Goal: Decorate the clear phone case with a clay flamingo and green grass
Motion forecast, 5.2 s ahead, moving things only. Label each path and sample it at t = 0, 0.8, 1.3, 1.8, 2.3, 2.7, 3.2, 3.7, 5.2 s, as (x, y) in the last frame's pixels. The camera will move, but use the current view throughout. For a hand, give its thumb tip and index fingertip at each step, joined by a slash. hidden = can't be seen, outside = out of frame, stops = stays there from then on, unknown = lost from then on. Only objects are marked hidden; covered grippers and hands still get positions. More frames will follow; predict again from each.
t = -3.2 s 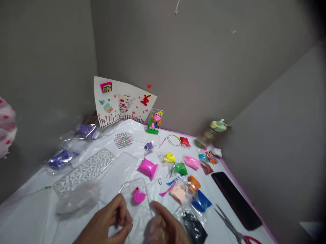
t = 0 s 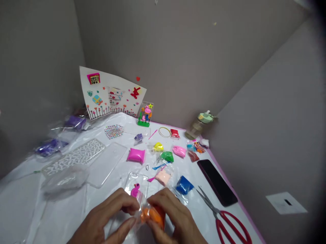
bag of orange clay: (152, 216) (149, 212) (147, 215) (148, 219) (149, 217) (155, 209) (181, 170) stops
small piece of orange clay: hidden hidden hidden hidden hidden (127, 229) (125, 204) (128, 205) (130, 209)
right hand: (150, 217)/(146, 207) (147, 220)/(149, 210) (142, 224)/(147, 215) (140, 224)/(147, 217) (141, 226)/(146, 218) (160, 209)/(158, 202) (184, 174)/(182, 166) (141, 225)/(136, 223) (138, 233)/(137, 215)

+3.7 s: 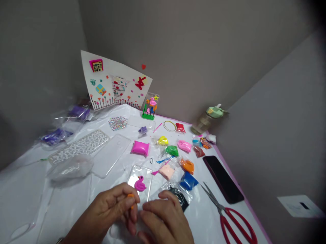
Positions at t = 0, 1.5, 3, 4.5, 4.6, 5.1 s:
small piece of orange clay: (131, 199) (134, 203) (135, 218) (141, 209) (139, 208) (141, 206)
left hand: (138, 195)/(139, 208) (140, 204)/(141, 213) (141, 207)/(131, 221) (138, 211)/(141, 214) (138, 211)/(141, 214) (138, 208)/(142, 210)
right hand: (145, 220)/(140, 217) (143, 228)/(141, 210) (138, 234)/(139, 209) (145, 212)/(141, 211) (147, 211)/(141, 211) (146, 210)/(141, 208)

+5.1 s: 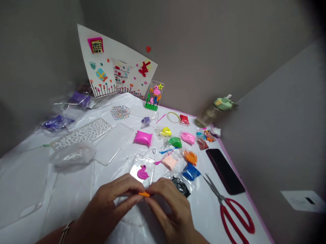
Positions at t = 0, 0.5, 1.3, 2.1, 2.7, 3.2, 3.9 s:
small piece of orange clay: (144, 194) (143, 191) (141, 183) (141, 181) stops
left hand: (142, 195)/(145, 198) (141, 191)/(144, 192) (141, 183)/(144, 183) (140, 179)/(140, 181) (140, 177)/(140, 180) stops
right hand: (150, 198)/(145, 196) (150, 193)/(148, 192) (147, 186)/(147, 186) (146, 182)/(146, 186) (146, 182)/(146, 188) (146, 183)/(146, 186) (146, 179)/(150, 167)

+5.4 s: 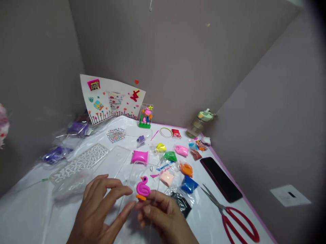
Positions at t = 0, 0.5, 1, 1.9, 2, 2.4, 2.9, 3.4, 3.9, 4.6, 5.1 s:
clear phone case with pink clay flamingo: (138, 202) (135, 207) (134, 209) (133, 201) stops
small piece of orange clay: (141, 198) (139, 202) (137, 203) (137, 196) stops
left hand: (125, 200)/(128, 194) (127, 201)/(133, 201) (126, 199)/(132, 201) (130, 199)/(134, 199) (130, 199)/(134, 199) (126, 200)/(133, 198) (127, 199)/(133, 199) (125, 197)/(130, 192) (125, 197)/(130, 199) (124, 201)/(134, 198) (128, 200)/(133, 199)
right hand: (142, 211)/(138, 205) (139, 211)/(134, 211) (137, 214)/(134, 212) (138, 213)/(134, 198) (138, 214)/(132, 198) (136, 216)/(132, 198) (136, 216)/(133, 197) (140, 212)/(136, 201) (137, 214)/(132, 203) (137, 214)/(133, 201) (136, 214)/(131, 201)

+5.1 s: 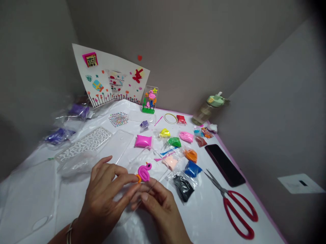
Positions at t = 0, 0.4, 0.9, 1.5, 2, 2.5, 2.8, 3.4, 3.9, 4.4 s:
clear phone case with pink clay flamingo: (137, 183) (137, 183) (136, 185) (137, 184) (136, 186) (135, 190) (134, 192) (134, 193) (135, 193) (143, 187)
small piece of orange clay: (139, 178) (141, 178) (139, 181) (140, 179) (140, 180) (138, 185) (136, 187) (137, 190) (139, 187) (144, 181)
left hand: (133, 181)/(138, 180) (132, 179)/(135, 178) (130, 178)/(135, 177) (132, 182)/(138, 182) (129, 175)/(126, 165) (137, 188)/(138, 173) (141, 188)/(138, 175) (140, 187)/(137, 176) (137, 182)/(138, 180) (139, 179)/(137, 182)
right hand: (141, 194)/(136, 181) (144, 192)/(139, 185) (141, 195)/(137, 185) (143, 194)/(137, 186) (143, 192)/(139, 186) (142, 196)/(137, 194) (141, 198)/(137, 199) (139, 200)/(137, 195) (142, 196)/(139, 192) (150, 186)/(161, 163)

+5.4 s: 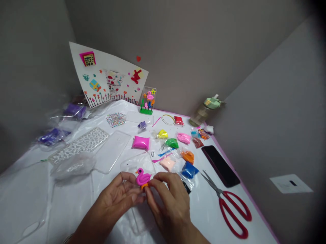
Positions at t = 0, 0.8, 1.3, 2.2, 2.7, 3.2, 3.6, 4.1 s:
clear phone case with pink clay flamingo: (145, 192) (145, 192) (145, 192) (145, 192) (134, 184) (137, 192) stops
small piece of orange clay: (145, 186) (145, 186) (145, 185) (146, 186) (135, 177) (140, 186) stops
left hand: (141, 191)/(138, 183) (140, 190)/(137, 183) (141, 192)/(137, 183) (138, 190)/(136, 181) (130, 175)/(131, 168) (134, 182)/(136, 173) (137, 184)/(137, 175) (135, 185)/(137, 178)
right hand: (151, 185)/(148, 182) (152, 184)/(149, 183) (152, 186)/(149, 184) (149, 189)/(149, 190) (146, 183)/(146, 176) (158, 181)/(151, 175) (158, 181)/(149, 179) (156, 181)/(150, 179)

